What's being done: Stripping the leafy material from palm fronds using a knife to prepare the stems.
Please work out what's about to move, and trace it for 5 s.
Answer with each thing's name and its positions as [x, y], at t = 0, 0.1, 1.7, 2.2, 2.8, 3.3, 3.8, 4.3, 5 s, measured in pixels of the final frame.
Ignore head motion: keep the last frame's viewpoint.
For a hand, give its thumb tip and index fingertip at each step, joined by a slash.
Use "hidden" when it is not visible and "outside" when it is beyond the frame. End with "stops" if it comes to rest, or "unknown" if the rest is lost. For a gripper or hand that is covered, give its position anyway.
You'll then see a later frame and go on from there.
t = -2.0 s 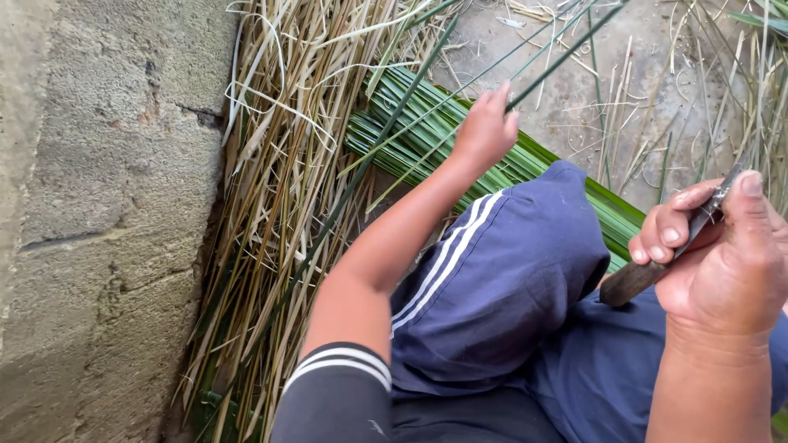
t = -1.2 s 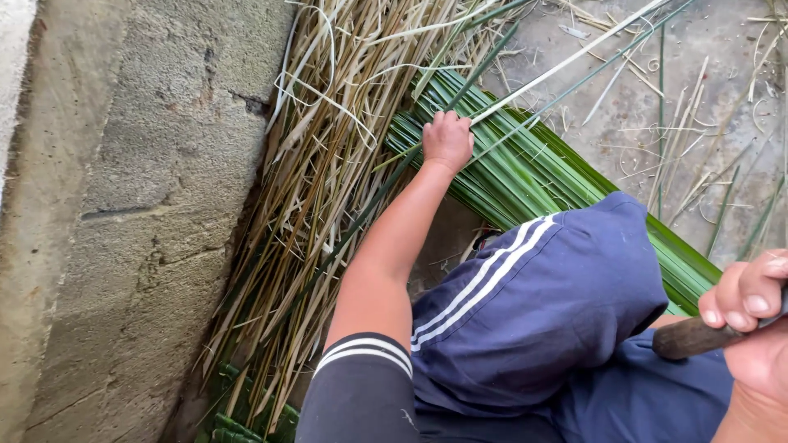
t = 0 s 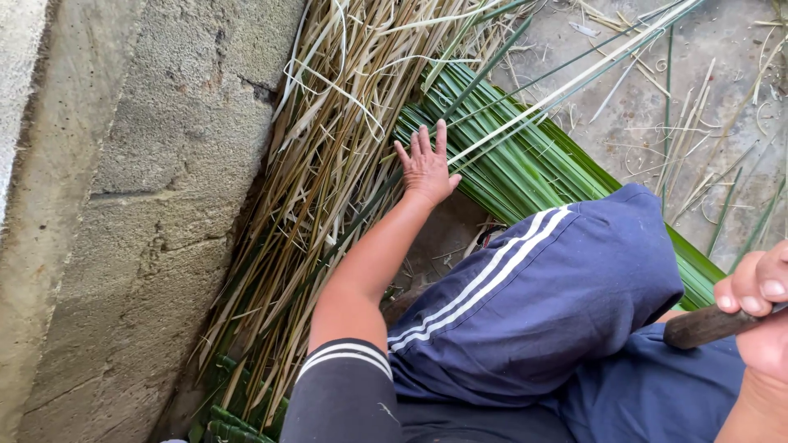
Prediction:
knife with dark wooden handle: [751, 315] [748, 312] [722, 298] [722, 292] [722, 286] [719, 294] [719, 294] [721, 296] [723, 290]
bunch of thin split palm strips: [536, 110] [537, 107] [496, 153] [477, 191] [473, 185] [460, 202] [404, 243] [388, 268] [382, 275]
left hand: [457, 176]/[436, 122] [443, 167]/[438, 129] [355, 270]/[357, 263] [271, 378]/[253, 373] [451, 238]/[422, 199] [390, 272]/[385, 271] [378, 274]/[368, 279] [341, 313]/[339, 316] [363, 293]/[358, 271]
right hand: outside outside [763, 257]/[764, 263] unknown

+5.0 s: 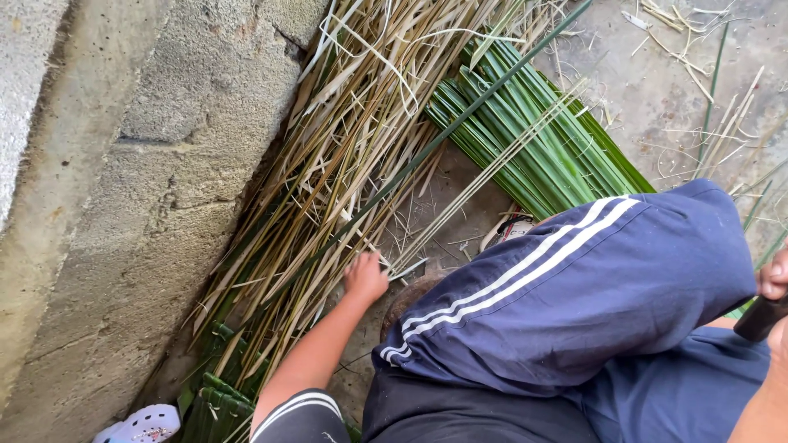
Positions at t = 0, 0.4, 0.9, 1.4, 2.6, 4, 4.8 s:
knife with dark wooden handle: [763, 316] [770, 320] outside outside outside outside [786, 199]
bunch of thin split palm strips: [400, 258] [421, 238] [430, 232] [498, 226] stops
long green palm stem: [396, 181] [396, 181] [396, 181] [396, 181] [396, 181] [396, 181] [443, 202]
left hand: [379, 274]/[376, 252] [474, 189]/[467, 178] [449, 209]/[448, 208] [640, 236]/[674, 215] outside [590, 119]/[584, 87] [489, 178]/[493, 170]
right hand: [786, 262]/[787, 255] outside outside outside outside outside outside/[750, 248]

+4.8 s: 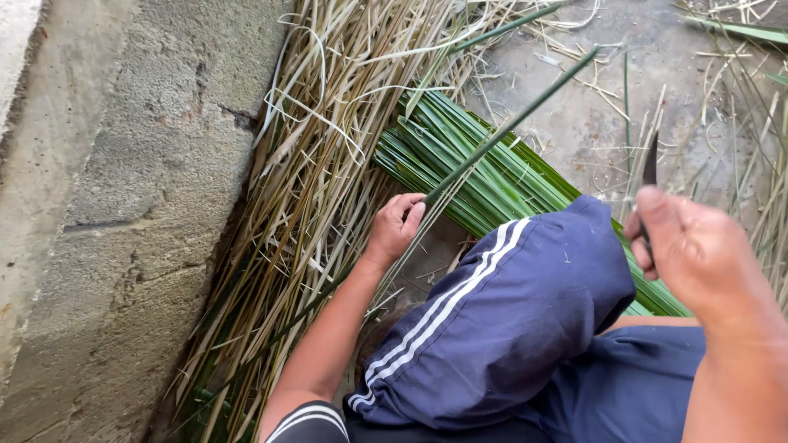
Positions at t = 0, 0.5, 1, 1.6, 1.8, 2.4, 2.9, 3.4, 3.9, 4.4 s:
knife with dark wooden handle: [648, 191] [716, 116] [748, 126] [746, 132] [743, 133] [742, 136] [744, 142] [733, 128] [740, 135] [731, 148]
long green palm stem: [392, 231] [420, 253] [447, 287] [448, 293] [447, 294] [446, 295] [446, 295] [450, 280] [458, 281] [473, 274]
left hand: [418, 207]/[421, 198] [420, 253]/[425, 261] [423, 297]/[423, 306] [421, 305]/[423, 315] [421, 305]/[424, 315] [418, 309]/[420, 320] [416, 310]/[418, 321] [413, 299]/[421, 307] [417, 302]/[429, 308] [427, 298]/[439, 303]
right hand: [652, 190]/[634, 238] [667, 109]/[686, 124] [673, 119]/[707, 149] [682, 121]/[699, 156] [689, 121]/[701, 154] [685, 132]/[696, 157] [687, 137]/[699, 160] [697, 138]/[674, 142] outside/[702, 158] [760, 143]/[720, 160]

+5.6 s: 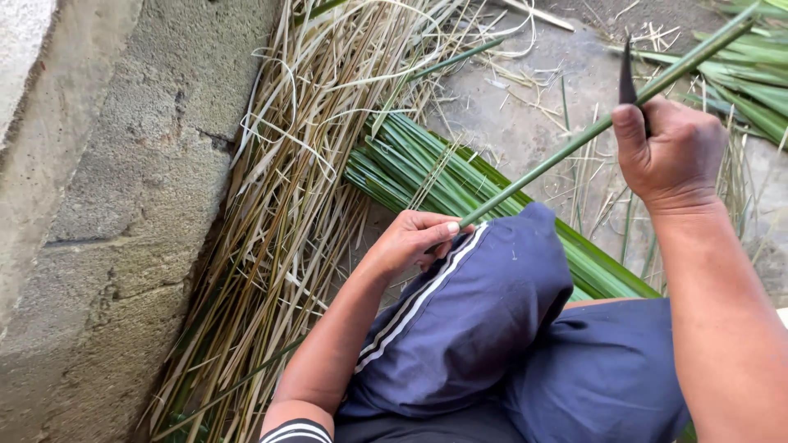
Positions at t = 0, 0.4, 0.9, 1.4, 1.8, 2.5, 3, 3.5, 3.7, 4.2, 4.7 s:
knife with dark wooden handle: [628, 98] [646, 80] [663, 91] [669, 90] [738, 54] [700, 89] [683, 100] [665, 125] [663, 116] [620, 138] [779, 86]
long green palm stem: [474, 217] [513, 177] [557, 162] [585, 146] [558, 161] [576, 161] [572, 166] [567, 166] [574, 162] [569, 159] [615, 147]
left hand: [455, 228]/[470, 230] [498, 182]/[512, 187] [547, 167]/[552, 161] [571, 153]/[579, 153] [468, 211]/[466, 230] [500, 198]/[496, 205] [509, 198]/[510, 202] [535, 175]/[533, 185] [545, 168]/[541, 181] [560, 159]/[553, 173] [519, 191]/[513, 190]
right hand: [616, 106]/[635, 138] [629, 90]/[628, 125] [662, 94]/[629, 138] [673, 89]/[628, 135] [732, 59]/[694, 100] [698, 96]/[662, 135] [686, 103]/[655, 143] [645, 131]/[646, 155] [655, 124]/[641, 157] [611, 138]/[619, 166] outside/[736, 128]

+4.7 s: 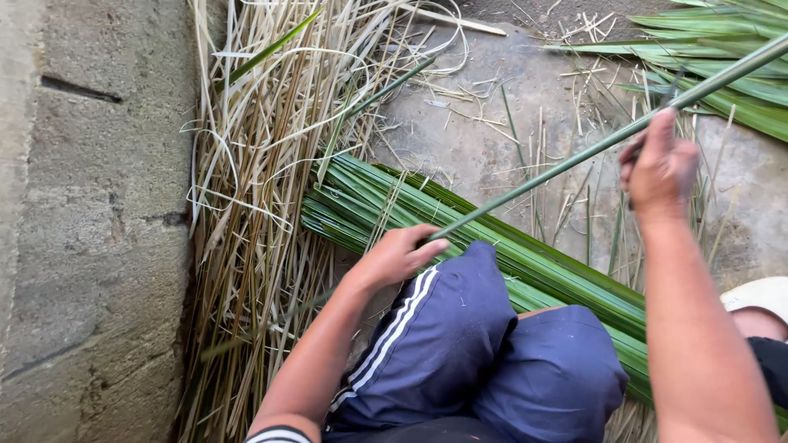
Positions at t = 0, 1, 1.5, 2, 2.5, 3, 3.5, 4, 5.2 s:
knife with dark wooden handle: [659, 113] [595, 140] [579, 145] [550, 152] [699, 85] [679, 114] [659, 121] [628, 126] [643, 109]
long green palm stem: [523, 188] [516, 183] [516, 183] [511, 183] [547, 163] [546, 182] [555, 179] [546, 173] [594, 146]
left hand: [442, 244]/[442, 238] [435, 228]/[432, 212] [450, 226]/[446, 209] [464, 219]/[461, 199] [382, 238]/[384, 242] [405, 242]/[405, 237] [432, 237]/[432, 233] [449, 219]/[448, 217] [426, 243]/[418, 237]
right hand: [669, 113]/[633, 153] [587, 145]/[595, 172] [566, 154]/[570, 180] [550, 157]/[544, 194] [698, 92]/[669, 141] [673, 120]/[646, 158] [665, 121]/[629, 160] [616, 133]/[604, 170] [638, 116]/[615, 156]

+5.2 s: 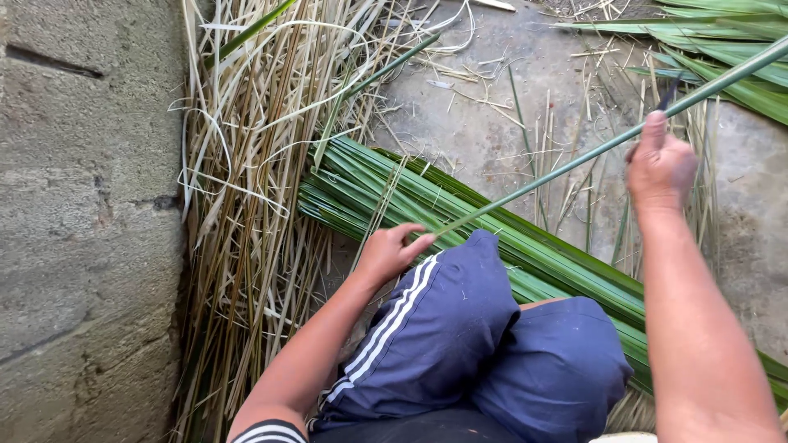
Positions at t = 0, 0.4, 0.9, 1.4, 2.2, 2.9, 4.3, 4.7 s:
knife with dark wooden handle: [662, 108] [693, 106] [660, 119] [573, 161] [535, 166] [526, 167] [510, 190] [504, 191]
long green palm stem: [609, 145] [636, 146] [631, 144] [629, 132] [643, 116] [657, 105] [644, 128] [642, 101]
left hand: [430, 239]/[422, 233] [410, 265]/[406, 259] [418, 260]/[410, 258] [425, 252]/[418, 248] [449, 234]/[439, 226] [475, 218]/[464, 216] [428, 214]/[434, 202] [474, 224]/[474, 213]
right hand: [658, 115]/[630, 156] [692, 110]/[666, 151] [662, 113]/[641, 163] [570, 162]/[577, 192] [534, 172]/[535, 209] [528, 174]/[533, 215] [519, 191]/[529, 238] [509, 193]/[524, 235]

